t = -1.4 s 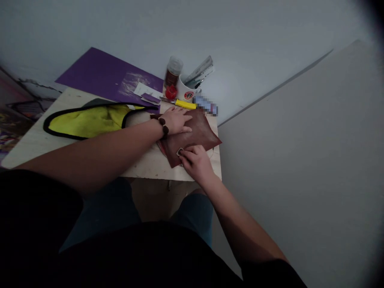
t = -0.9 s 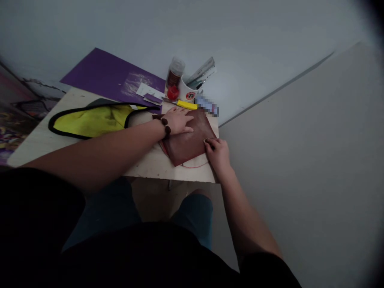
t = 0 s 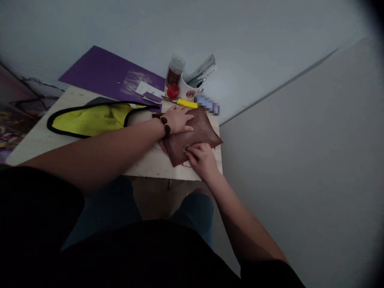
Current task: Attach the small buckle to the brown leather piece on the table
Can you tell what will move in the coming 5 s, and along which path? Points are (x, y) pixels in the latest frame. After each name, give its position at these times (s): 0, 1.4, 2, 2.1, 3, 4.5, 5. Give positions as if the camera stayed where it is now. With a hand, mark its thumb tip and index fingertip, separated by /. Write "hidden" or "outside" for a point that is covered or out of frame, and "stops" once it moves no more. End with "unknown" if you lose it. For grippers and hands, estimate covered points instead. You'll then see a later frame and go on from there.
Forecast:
small light-colored buckle: (186, 150) (194, 147) (183, 152) (198, 145) (188, 148) (186, 150) (209, 142)
right hand: (190, 151)/(187, 148) (193, 150)/(191, 147) (191, 153)/(187, 150) (197, 148)/(194, 146) (194, 150)/(191, 148) (191, 151)/(188, 149) (203, 145)/(200, 145)

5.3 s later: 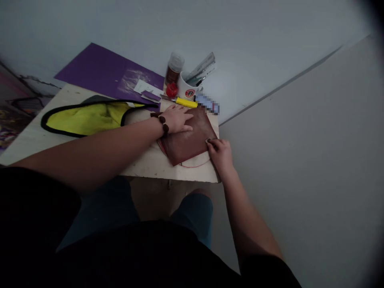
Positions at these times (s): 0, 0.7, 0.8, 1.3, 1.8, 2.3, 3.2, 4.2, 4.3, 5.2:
small light-colored buckle: (208, 142) (206, 142) (197, 144) (206, 142) (205, 143) (199, 145) (195, 143) (185, 148) (192, 145) (182, 152)
right hand: (203, 145)/(201, 144) (200, 146)/(198, 145) (196, 147)/(194, 146) (206, 143)/(204, 141) (206, 146)/(205, 141) (200, 148)/(199, 140) (194, 144)/(194, 141) (190, 148)/(190, 143) (192, 146)/(191, 142) (188, 152)/(187, 147)

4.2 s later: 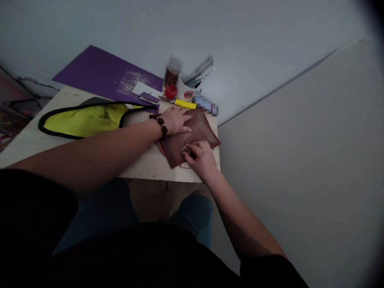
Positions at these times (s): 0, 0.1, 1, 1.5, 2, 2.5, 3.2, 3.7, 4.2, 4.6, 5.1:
small light-colored buckle: (185, 150) (192, 147) (182, 153) (204, 143) (185, 152) (205, 143) (206, 144) (185, 153) (204, 144) (204, 142) (185, 150)
right hand: (190, 149)/(190, 144) (191, 148)/(191, 144) (188, 153)/(187, 148) (197, 147)/(197, 145) (190, 152)/(189, 147) (199, 146)/(199, 143) (199, 146)/(199, 144) (189, 152)/(188, 148) (198, 147)/(198, 144) (199, 145)/(198, 143) (190, 151)/(189, 147)

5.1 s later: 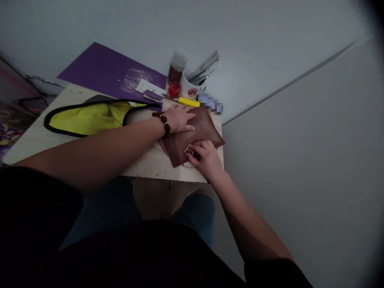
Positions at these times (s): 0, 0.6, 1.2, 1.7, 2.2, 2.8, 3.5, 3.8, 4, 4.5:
small light-colored buckle: (188, 150) (193, 147) (205, 142) (188, 150) (206, 142) (205, 141) (207, 141) (198, 145) (193, 147) (187, 150)
right hand: (193, 150)/(192, 146) (196, 148)/(196, 144) (200, 145)/(200, 142) (191, 151)/(191, 147) (200, 145)/(201, 143) (200, 145)/(200, 143) (201, 144)/(202, 142) (195, 147)/(196, 144) (194, 148)/(194, 145) (184, 154)/(184, 149)

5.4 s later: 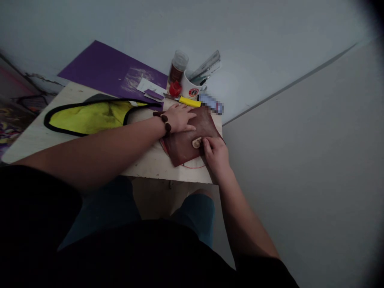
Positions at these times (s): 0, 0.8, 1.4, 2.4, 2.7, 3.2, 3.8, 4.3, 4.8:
small light-colored buckle: (197, 142) (195, 143) (201, 138) (197, 143) (192, 145) (207, 138) (188, 147) (206, 138) (187, 149)
right hand: (205, 140)/(200, 141) (194, 142)/(196, 141) (197, 139)/(197, 140) (195, 144)/(195, 142) (192, 146)/(192, 142) (201, 140)/(200, 140) (191, 147)/(190, 144) (201, 141)/(201, 140) (191, 149)/(190, 145)

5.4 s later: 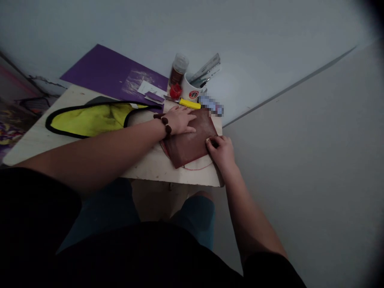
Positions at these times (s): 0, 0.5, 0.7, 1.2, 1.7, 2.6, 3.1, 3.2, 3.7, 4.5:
small light-colored buckle: (209, 140) (185, 151) (208, 140) (185, 149) (199, 144) (192, 148) (193, 147) (206, 140) (183, 152) (189, 149)
right hand: (202, 143)/(202, 143) (191, 151)/(190, 148) (201, 142)/(201, 142) (190, 150)/(189, 147) (196, 146)/(196, 145) (194, 149)/(193, 148) (192, 149)/(191, 147) (200, 143)/(199, 143) (188, 151)/(187, 149) (190, 151)/(189, 149)

